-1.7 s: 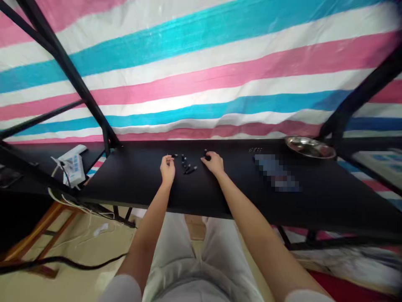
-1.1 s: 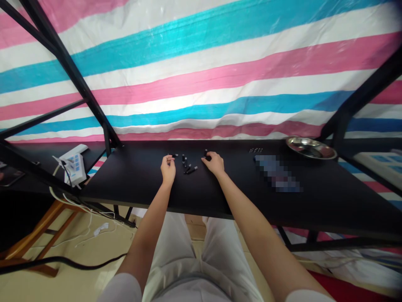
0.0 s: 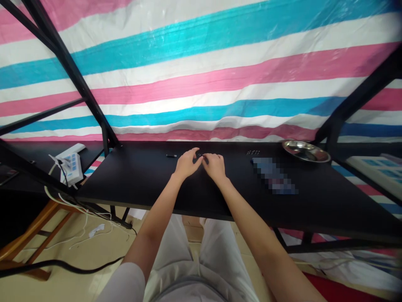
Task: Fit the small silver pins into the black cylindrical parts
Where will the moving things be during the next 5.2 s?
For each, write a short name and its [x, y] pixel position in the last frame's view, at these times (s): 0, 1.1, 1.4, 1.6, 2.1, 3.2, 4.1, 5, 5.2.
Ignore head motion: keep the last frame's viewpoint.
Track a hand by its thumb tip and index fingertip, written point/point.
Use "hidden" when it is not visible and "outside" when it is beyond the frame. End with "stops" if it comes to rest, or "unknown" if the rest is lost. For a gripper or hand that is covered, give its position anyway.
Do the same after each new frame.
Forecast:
black cylindrical part with silver tip: [200, 155] [203, 163] [203, 163] [204, 162] [198, 162] [222, 154] [225, 149] stops
left hand: [201, 158]/[201, 150] [198, 164]/[200, 162] [198, 164]/[200, 163] [196, 163]/[198, 164] [192, 162]/[193, 160] [196, 165]/[199, 162] [196, 164]/[200, 161] [174, 159]/[174, 157] [174, 159]/[175, 157]
right hand: [203, 158]/[202, 157] [211, 160]/[209, 168] [211, 159]/[209, 168] [215, 159]/[211, 166] [204, 165]/[202, 163] [218, 153]/[219, 157] [222, 153]/[222, 153] [195, 170]/[193, 166] [196, 171]/[194, 167]

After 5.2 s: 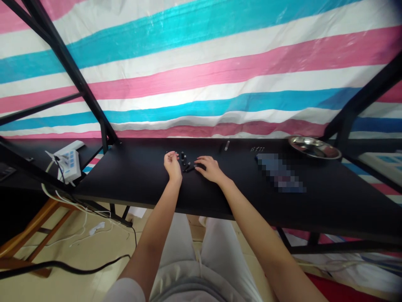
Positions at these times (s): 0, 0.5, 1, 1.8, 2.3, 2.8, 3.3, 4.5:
black cylindrical part with silver tip: [190, 169] [191, 169] [198, 156] [202, 160] [203, 161] [202, 162] [199, 161] [202, 164]
left hand: [174, 155]/[174, 153] [174, 156]/[175, 153] [198, 159]/[194, 148] [197, 162]/[199, 158] [198, 162]/[200, 158] [197, 160]/[198, 162] [193, 157]/[194, 166] [201, 164]/[202, 161]
right hand: [197, 168]/[195, 164] [196, 167]/[194, 167] [206, 158]/[204, 158] [210, 154]/[207, 164] [209, 155]/[211, 165] [208, 156]/[210, 166] [207, 157]/[207, 164] [203, 164]/[201, 163]

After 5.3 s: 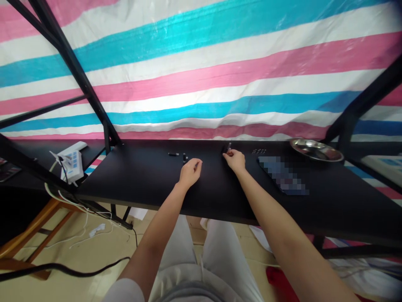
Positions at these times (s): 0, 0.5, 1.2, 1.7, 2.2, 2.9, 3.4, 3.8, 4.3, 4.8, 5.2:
black cylindrical part with silver tip: hidden hidden hidden hidden [180, 158] [183, 157] [183, 156] [203, 162] stops
left hand: [200, 163]/[203, 164] [200, 163]/[202, 163] [199, 163]/[202, 164] [179, 155]/[183, 154] [182, 159]/[178, 154] [186, 156]/[184, 152] [184, 155]/[184, 153] [197, 162]/[200, 159] [200, 163]/[202, 160] [199, 162]/[201, 161] [198, 159]/[197, 167]
right hand: [224, 155]/[225, 156] [222, 154]/[223, 155] [227, 154]/[229, 154] [227, 155]/[229, 153] [218, 155]/[218, 154] [213, 160]/[211, 159] [212, 160]/[211, 159] [212, 158]/[209, 166] [212, 158]/[214, 168] stops

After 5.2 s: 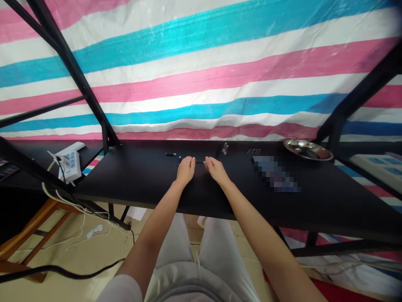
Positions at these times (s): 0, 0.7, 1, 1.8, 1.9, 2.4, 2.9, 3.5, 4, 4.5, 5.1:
black cylindrical part with silver tip: [199, 162] [199, 160] [197, 160] [199, 164] [199, 163] [223, 152] [223, 154] [227, 151] stops
black cylindrical part with silver tip: hidden hidden hidden hidden hidden hidden hidden [186, 166] [186, 165] [199, 161] [199, 159]
left hand: [194, 158]/[193, 166] [191, 157]/[191, 163] [191, 158]/[191, 161] [198, 166]/[201, 164] [198, 165]/[200, 161] [194, 163]/[197, 159] [193, 162]/[196, 159] [174, 157]/[174, 153] [187, 166]/[186, 166] [200, 164]/[201, 161] [196, 160]/[195, 160]
right hand: [206, 157]/[208, 168] [207, 158]/[206, 161] [203, 163]/[200, 161] [201, 166]/[199, 166] [202, 166]/[199, 165] [219, 154]/[219, 156] [221, 156]/[222, 156] [224, 156]/[226, 156] [212, 158]/[213, 160] [205, 158]/[207, 168] [207, 158]/[206, 162]

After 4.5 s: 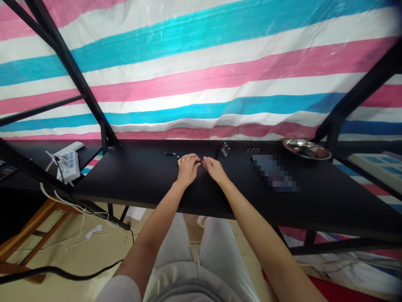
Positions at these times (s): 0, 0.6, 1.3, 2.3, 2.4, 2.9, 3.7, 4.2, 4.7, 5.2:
black cylindrical part with silver tip: [199, 161] [198, 159] [198, 162] [223, 155] [223, 155] [224, 157] [227, 155] stops
black cylindrical part with silver tip: hidden hidden hidden hidden hidden hidden [176, 158] [191, 158] [200, 161] [202, 161]
left hand: [199, 164]/[200, 160] [195, 159]/[194, 160] [196, 162]/[195, 161] [194, 163]/[197, 163] [194, 163]/[196, 163] [193, 163]/[196, 163] [183, 165]/[177, 160] [186, 162]/[187, 160] [194, 163]/[196, 160] [196, 162]/[198, 160]
right hand: [204, 157]/[206, 167] [206, 157]/[205, 162] [204, 162]/[202, 161] [218, 156]/[220, 159] [218, 156]/[219, 159] [221, 159]/[221, 158] [224, 160]/[228, 158] [210, 158]/[210, 162] [209, 157]/[208, 167] [209, 156]/[209, 167]

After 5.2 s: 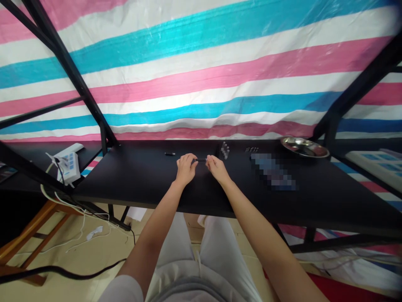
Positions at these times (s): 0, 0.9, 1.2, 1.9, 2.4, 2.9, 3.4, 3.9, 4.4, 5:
black cylindrical part with silver tip: [202, 160] [199, 161] [198, 161] [196, 159] [198, 159] [202, 163] [221, 157] [227, 158] [229, 156] hidden
left hand: [196, 162]/[197, 160] [192, 158]/[195, 163] [191, 157]/[194, 165] [190, 159]/[192, 158] [191, 163]/[193, 160] [198, 166]/[201, 163] [195, 165]/[198, 163] [194, 165]/[197, 163] [187, 161]/[187, 153] [167, 154]/[169, 152]
right hand: [208, 156]/[209, 166] [205, 157]/[207, 166] [205, 157]/[206, 165] [203, 162]/[201, 159] [204, 162]/[202, 160] [204, 166]/[205, 166] [217, 160]/[217, 161] [225, 161]/[225, 160] [225, 159]/[232, 156] [219, 155]/[219, 154]

